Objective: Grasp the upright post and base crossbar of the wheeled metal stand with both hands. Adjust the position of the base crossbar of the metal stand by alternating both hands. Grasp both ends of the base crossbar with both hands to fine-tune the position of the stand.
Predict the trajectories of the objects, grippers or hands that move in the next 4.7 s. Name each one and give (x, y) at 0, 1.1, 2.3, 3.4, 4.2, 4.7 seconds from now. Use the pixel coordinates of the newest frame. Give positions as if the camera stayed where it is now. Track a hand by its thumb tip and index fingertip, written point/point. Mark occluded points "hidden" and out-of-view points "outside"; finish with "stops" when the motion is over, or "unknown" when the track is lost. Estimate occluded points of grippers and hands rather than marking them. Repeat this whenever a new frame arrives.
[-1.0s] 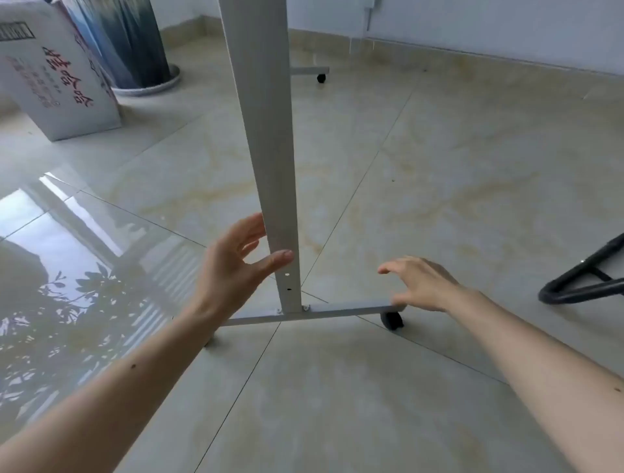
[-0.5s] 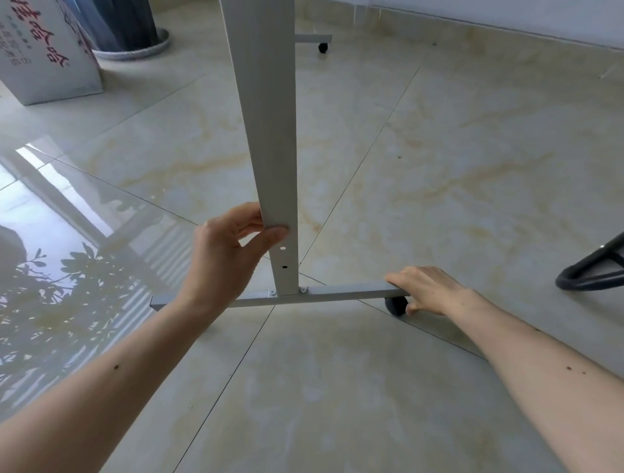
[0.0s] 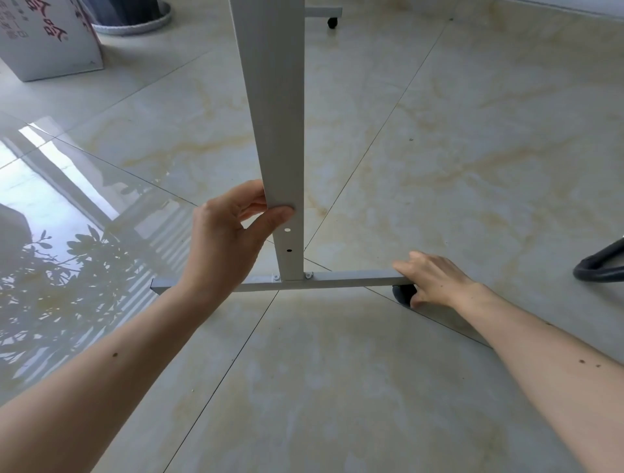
gray wheeled metal stand: (283, 174) (281, 165) (293, 168) (289, 184) (288, 174) (291, 175)
left hand: (288, 209)/(293, 193) (189, 281)/(184, 256) (196, 317)/(181, 293) (165, 301)/(156, 309) (162, 288)/(159, 296) (162, 291)/(160, 299)
right hand: (419, 306)/(410, 283) (280, 188)/(286, 180) (284, 200)/(290, 180) (410, 292)/(418, 293) (407, 279)/(416, 282) (410, 282)/(420, 282)

